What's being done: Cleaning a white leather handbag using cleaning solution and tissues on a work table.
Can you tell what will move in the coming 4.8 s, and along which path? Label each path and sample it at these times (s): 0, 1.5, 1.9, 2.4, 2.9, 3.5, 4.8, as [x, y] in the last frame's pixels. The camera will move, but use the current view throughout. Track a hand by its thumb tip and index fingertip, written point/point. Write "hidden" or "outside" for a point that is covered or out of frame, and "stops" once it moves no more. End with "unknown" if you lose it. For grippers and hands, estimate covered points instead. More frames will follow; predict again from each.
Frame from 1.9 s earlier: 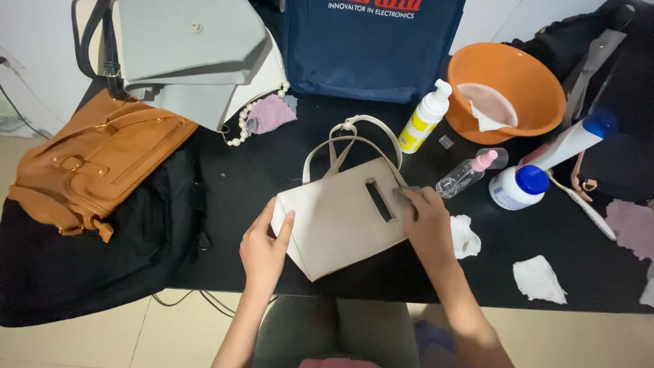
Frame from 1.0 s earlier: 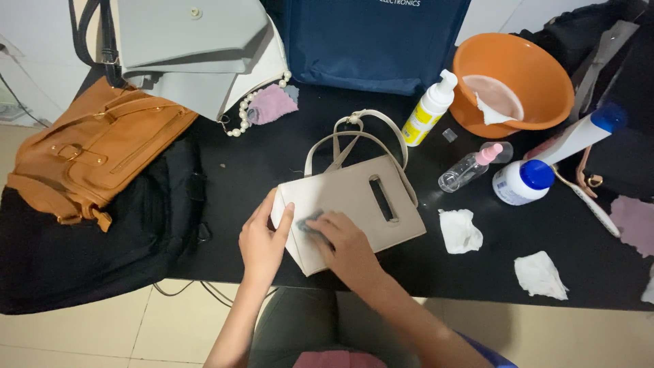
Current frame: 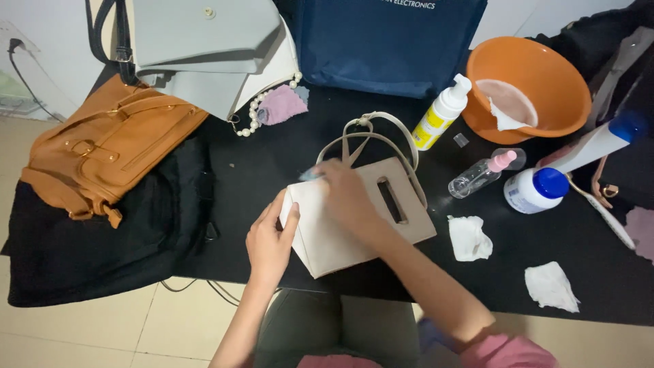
small gray-blue cloth: [311, 175] [347, 189] [366, 201] [302, 207] [336, 255] [396, 183] [301, 200]
right hand: [328, 178]/[313, 176] [357, 198]/[344, 193] [377, 204]/[365, 198] [308, 210]/[299, 211] [346, 256]/[336, 263] [410, 194]/[392, 186] [305, 205]/[290, 204]

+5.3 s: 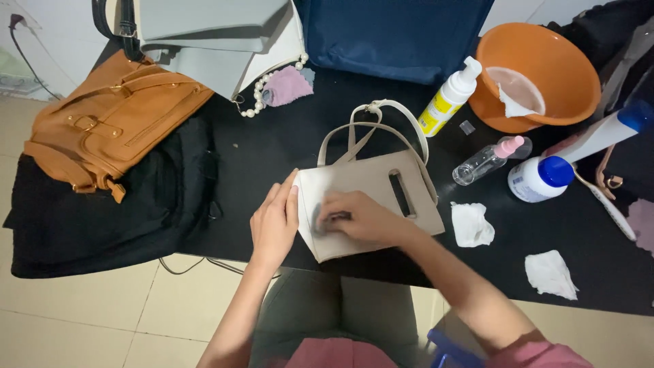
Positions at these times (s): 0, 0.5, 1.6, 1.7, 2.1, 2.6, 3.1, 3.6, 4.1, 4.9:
small gray-blue cloth: [327, 218] [309, 197] [328, 213] [328, 214] [320, 157] [322, 233] [318, 222] [384, 217] [423, 220] [346, 213]
right hand: [324, 224]/[319, 223] [316, 201]/[310, 197] [330, 210]/[325, 208] [330, 209]/[325, 205] [335, 165]/[329, 159] [332, 227]/[323, 228] [334, 221]/[321, 225] [391, 232]/[381, 218] [428, 241]/[425, 220] [357, 221]/[342, 213]

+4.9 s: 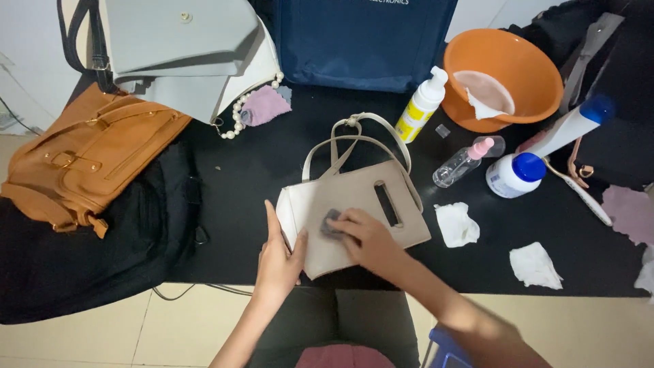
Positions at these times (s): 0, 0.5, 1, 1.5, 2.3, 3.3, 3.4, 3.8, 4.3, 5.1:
small gray-blue cloth: [332, 224] [343, 226] [316, 183] [290, 195] [297, 216] [389, 164] [393, 174] [413, 233] [307, 229] [294, 200]
left hand: [301, 234]/[267, 206] [300, 234]/[269, 203] [300, 234]/[273, 203] [305, 230]/[278, 200] [282, 233]/[275, 208] [301, 233]/[275, 201] stops
right hand: [343, 231]/[328, 225] [359, 232]/[342, 226] [317, 192]/[313, 183] [298, 205]/[288, 200] [306, 220]/[299, 224] [394, 172]/[385, 165] [409, 181]/[396, 178] [436, 243]/[416, 240] [311, 240]/[302, 227] [303, 211]/[293, 206]

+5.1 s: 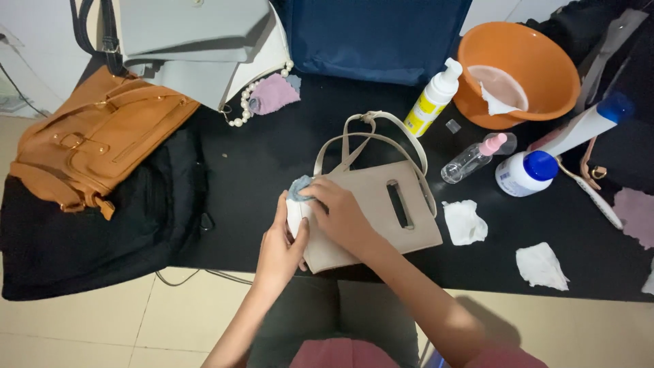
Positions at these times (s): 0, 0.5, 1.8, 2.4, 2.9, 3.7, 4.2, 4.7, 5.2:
small gray-blue cloth: [300, 189] [323, 212] [375, 172] [349, 229] [413, 219] [361, 187] [316, 206] [311, 192] [312, 211]
right hand: [309, 200]/[299, 195] [335, 215]/[324, 214] [383, 184]/[374, 176] [359, 240]/[351, 235] [427, 238]/[413, 225] [365, 198]/[359, 190] [329, 217]/[315, 213] [321, 201]/[309, 193] [324, 219]/[313, 218]

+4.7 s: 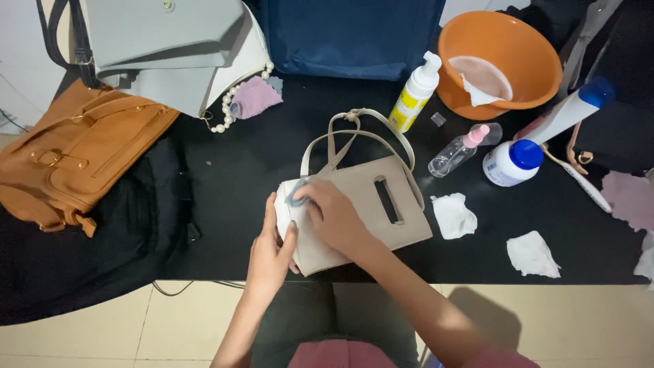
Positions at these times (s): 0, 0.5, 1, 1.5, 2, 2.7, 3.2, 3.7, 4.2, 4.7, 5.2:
cream leather handbag with slot handle: [353, 215] [353, 214] [352, 215] [353, 215] [352, 214] [355, 214] [353, 213] [351, 215] [343, 203] [348, 205] [347, 206]
small gray-blue cloth: [297, 194] [298, 213] [316, 220] [299, 206] [379, 189] [299, 161] [302, 227] [375, 235] [376, 155] [316, 200] [316, 186]
right hand: [308, 203]/[295, 195] [311, 221]/[300, 220] [328, 226]/[318, 226] [308, 220]/[299, 214] [388, 200]/[376, 193] [313, 176]/[308, 167] [315, 224]/[307, 234] [388, 244]/[373, 238] [384, 164]/[375, 160] [325, 214]/[315, 208] [326, 203]/[317, 197]

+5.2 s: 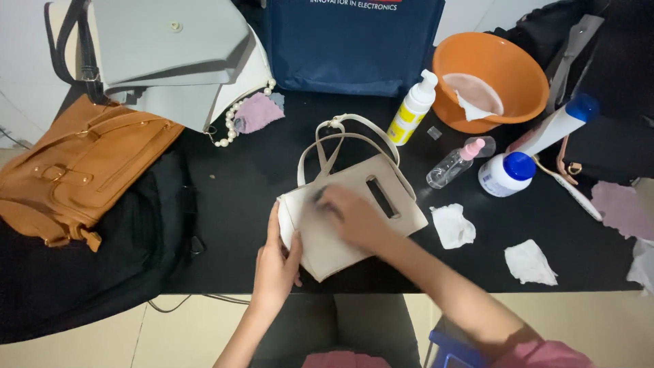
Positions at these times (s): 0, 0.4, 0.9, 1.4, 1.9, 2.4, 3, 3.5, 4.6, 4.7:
small gray-blue cloth: [319, 197] [321, 215] [325, 193] [337, 176] [380, 238] [478, 217] [623, 203] [487, 217] [498, 222] [498, 222]
right hand: [329, 214]/[320, 208] [325, 222]/[318, 220] [339, 205]/[325, 199] [341, 183]/[334, 178] [386, 240]/[377, 247] [495, 207]/[488, 201] [619, 215]/[620, 207] [486, 230]/[480, 224] [429, 98]/[483, 59] [480, 79]/[499, 36]

